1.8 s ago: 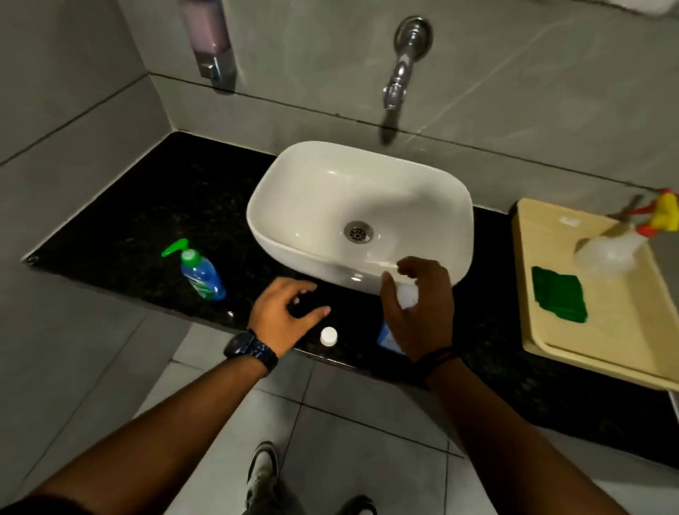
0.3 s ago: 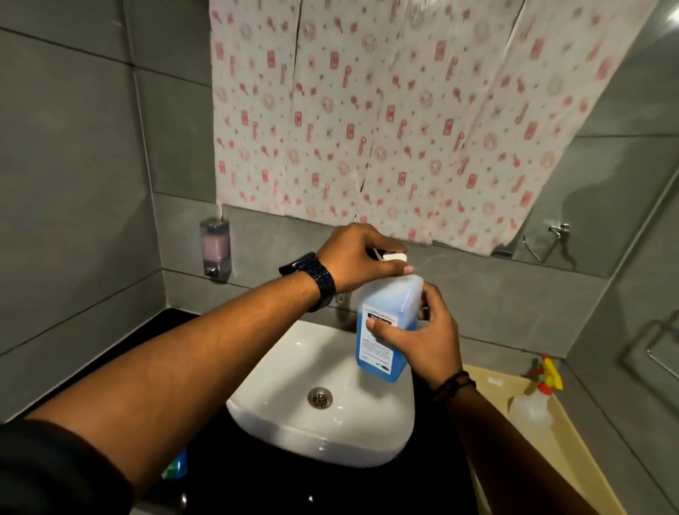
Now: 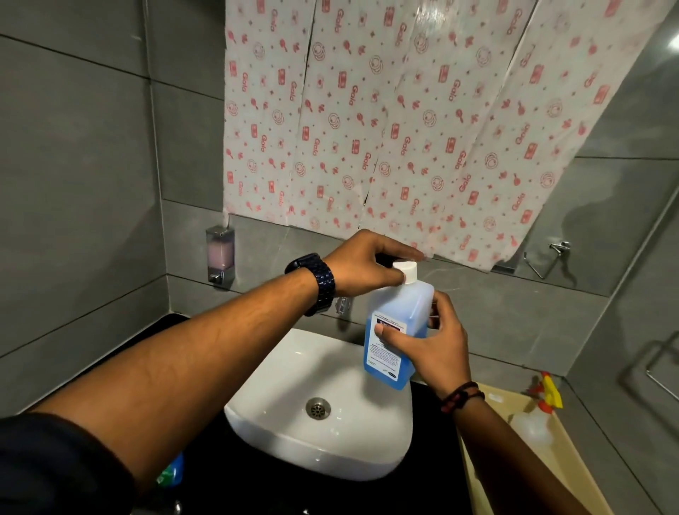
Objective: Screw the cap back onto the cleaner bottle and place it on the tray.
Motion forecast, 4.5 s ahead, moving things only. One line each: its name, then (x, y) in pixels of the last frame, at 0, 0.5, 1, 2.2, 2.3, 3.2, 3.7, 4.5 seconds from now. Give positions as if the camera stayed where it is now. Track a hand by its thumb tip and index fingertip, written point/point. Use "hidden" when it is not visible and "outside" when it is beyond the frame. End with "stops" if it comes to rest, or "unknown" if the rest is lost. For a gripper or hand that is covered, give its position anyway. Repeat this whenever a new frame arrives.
blue cleaner bottle: (397, 332) (396, 335) (402, 336) (396, 339) (397, 336) (446, 323) (490, 377) (487, 391)
white bottle cap: (405, 272) (405, 268) (414, 273) (403, 266) (404, 264) (474, 292) (504, 354) (496, 370)
left hand: (401, 277)/(422, 256) (426, 283)/(422, 256) (420, 269)/(419, 260) (416, 270)/(405, 265) (414, 270)/(405, 261) (435, 355)/(430, 313) (468, 397)/(459, 368) (475, 437)/(466, 402)
right hand: (377, 326)/(413, 294) (376, 327)/(412, 293) (381, 329)/(418, 301) (384, 336)/(405, 291) (385, 332)/(406, 286) (436, 314)/(462, 309) (482, 370)/(504, 364) (490, 399)/(502, 397)

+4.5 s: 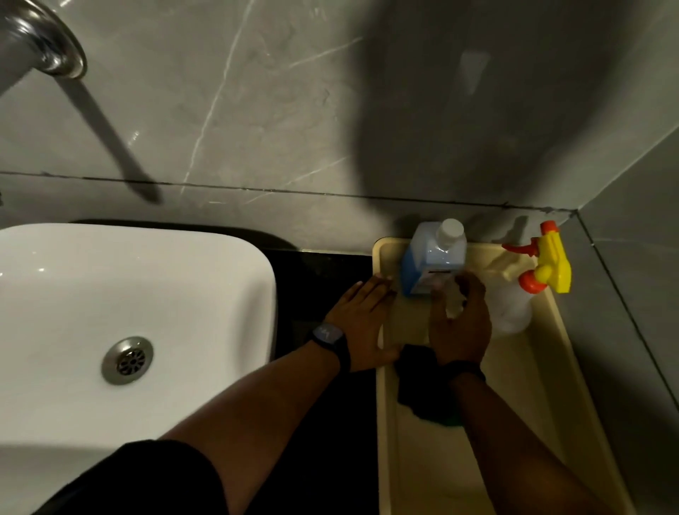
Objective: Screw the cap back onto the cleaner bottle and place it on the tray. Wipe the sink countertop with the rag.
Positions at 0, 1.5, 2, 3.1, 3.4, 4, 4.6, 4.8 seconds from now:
green rag: (424, 385) outside outside outside outside outside outside outside
left hand: (402, 346)/(395, 285) outside outside outside outside outside outside outside
right hand: (433, 286)/(456, 272) outside/(260, 480) outside/(251, 492) outside outside outside outside outside

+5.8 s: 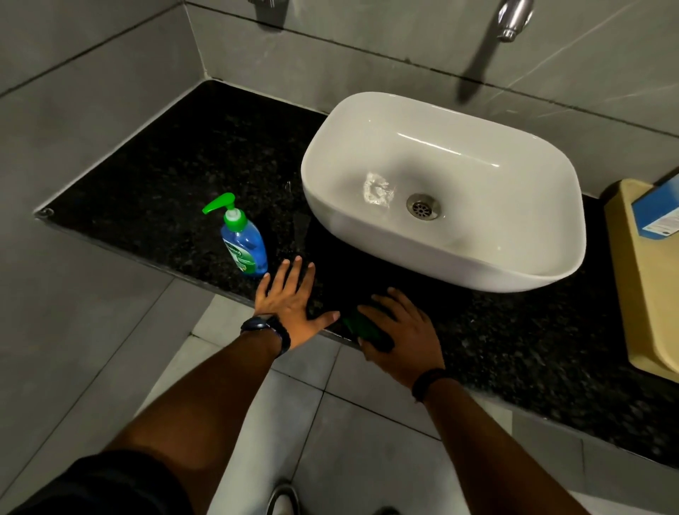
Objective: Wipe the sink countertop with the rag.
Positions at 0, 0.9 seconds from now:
green rag: (368, 328) outside
left hand: (336, 311)/(311, 261) (580, 342)/(568, 309)
right hand: (362, 340)/(363, 306) (672, 310)/outside

